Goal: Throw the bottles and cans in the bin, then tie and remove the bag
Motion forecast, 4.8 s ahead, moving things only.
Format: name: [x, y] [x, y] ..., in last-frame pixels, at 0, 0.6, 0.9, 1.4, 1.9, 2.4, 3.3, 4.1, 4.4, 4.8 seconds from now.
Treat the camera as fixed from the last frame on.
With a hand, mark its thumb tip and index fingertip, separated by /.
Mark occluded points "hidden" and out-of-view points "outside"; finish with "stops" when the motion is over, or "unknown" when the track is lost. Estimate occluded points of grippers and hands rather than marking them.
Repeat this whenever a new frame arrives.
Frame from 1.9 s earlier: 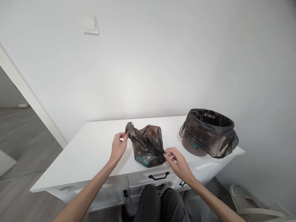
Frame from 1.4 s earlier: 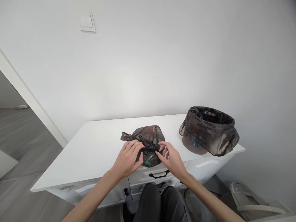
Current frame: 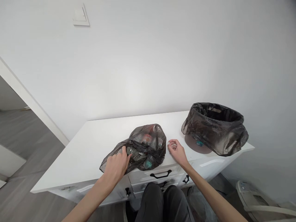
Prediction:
clear bottle with teal cap: [133, 154] [132, 157] [133, 155] [122, 145] [103, 118] [108, 127] stops
orange soda can: hidden hidden hidden hidden hidden hidden [142, 149] [96, 141] stops
left hand: [130, 154]/[125, 154] [130, 162]/[124, 159] [131, 157]/[125, 159] [119, 146]/[108, 147] [101, 107]/[95, 110] [102, 116]/[94, 119] [144, 150]/[141, 140] [96, 139]/[87, 127] [97, 136]/[88, 131] unknown

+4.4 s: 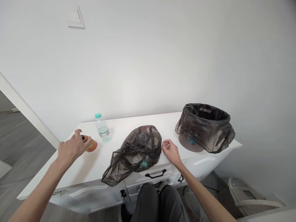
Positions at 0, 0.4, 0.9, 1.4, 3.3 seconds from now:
loose black plastic bag: [136, 154] [136, 154] [138, 148] [140, 149] [137, 151]
right hand: [164, 146]/[163, 144] [164, 145]/[164, 144] [162, 144]/[163, 149] stops

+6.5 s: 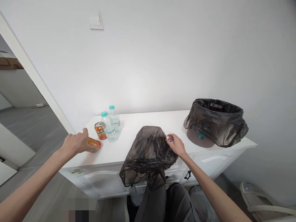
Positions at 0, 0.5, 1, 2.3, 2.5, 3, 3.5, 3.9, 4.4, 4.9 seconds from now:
loose black plastic bag: [149, 155] [149, 155] [149, 155] [152, 149] [152, 147] [151, 146] [151, 148] [147, 152] [144, 153] [147, 149]
left hand: [98, 145]/[88, 136] [99, 142]/[96, 131] unknown
right hand: [167, 140]/[168, 137] [168, 140]/[168, 137] [168, 140]/[168, 137] [160, 141]/[162, 135] [154, 146]/[157, 145] [146, 144]/[147, 146] [173, 132]/[175, 130] [169, 131]/[169, 132] [163, 138]/[165, 132] [165, 137]/[163, 129]

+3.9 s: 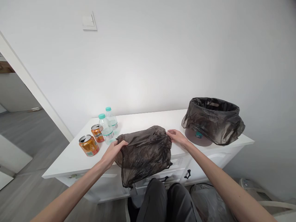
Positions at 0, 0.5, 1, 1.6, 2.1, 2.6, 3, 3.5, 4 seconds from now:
loose black plastic bag: [145, 154] [142, 155] [145, 151] [144, 146] [146, 144] [142, 138] [152, 145] [153, 153] [145, 150]
left hand: [129, 142]/[127, 144] [120, 146]/[119, 148] [144, 152]/[145, 141] [149, 175]/[152, 150] [128, 154]/[133, 155] [160, 150]/[160, 135] [149, 145]/[150, 138] [150, 149]/[153, 141] [138, 158]/[142, 151]
right hand: [167, 132]/[167, 132] [161, 139]/[163, 133] [163, 137]/[161, 130] [158, 139]/[160, 132] [162, 157]/[159, 146] [163, 142]/[165, 144] [174, 156]/[174, 148] [164, 166]/[168, 164] [147, 137]/[146, 140]

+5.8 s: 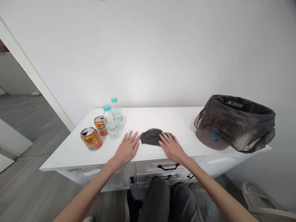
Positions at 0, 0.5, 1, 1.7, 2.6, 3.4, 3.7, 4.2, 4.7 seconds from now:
loose black plastic bag: [155, 137] [166, 127] [174, 120] [189, 118] stops
small bin with black liner: [233, 123] [233, 123] [233, 123] [233, 123] [230, 123] [173, 117] [158, 119] stops
right hand: [159, 145]/[157, 137] [157, 133]/[163, 127] [166, 128]/[171, 124] [169, 133]/[174, 127] [225, 123]/[221, 104] [183, 116]/[184, 115] [162, 116]/[163, 115] [192, 124]/[188, 123] [185, 134]/[182, 133]

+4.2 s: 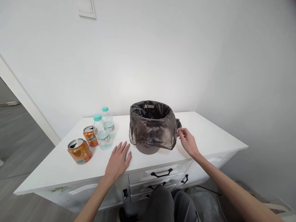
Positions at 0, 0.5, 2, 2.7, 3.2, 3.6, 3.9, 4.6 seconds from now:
clear bottle with teal cap: [109, 121] [109, 121] [109, 121] [109, 121] [109, 121] [109, 123] [126, 81] [156, 115]
clear bottle with teal cap: [102, 132] [102, 132] [149, 99] hidden hidden hidden hidden hidden
left hand: [130, 153]/[130, 144] [131, 153]/[130, 145] [174, 82]/[170, 65] [153, 113]/[153, 111] unknown
right hand: [181, 130]/[178, 129] [176, 139]/[173, 139] stops

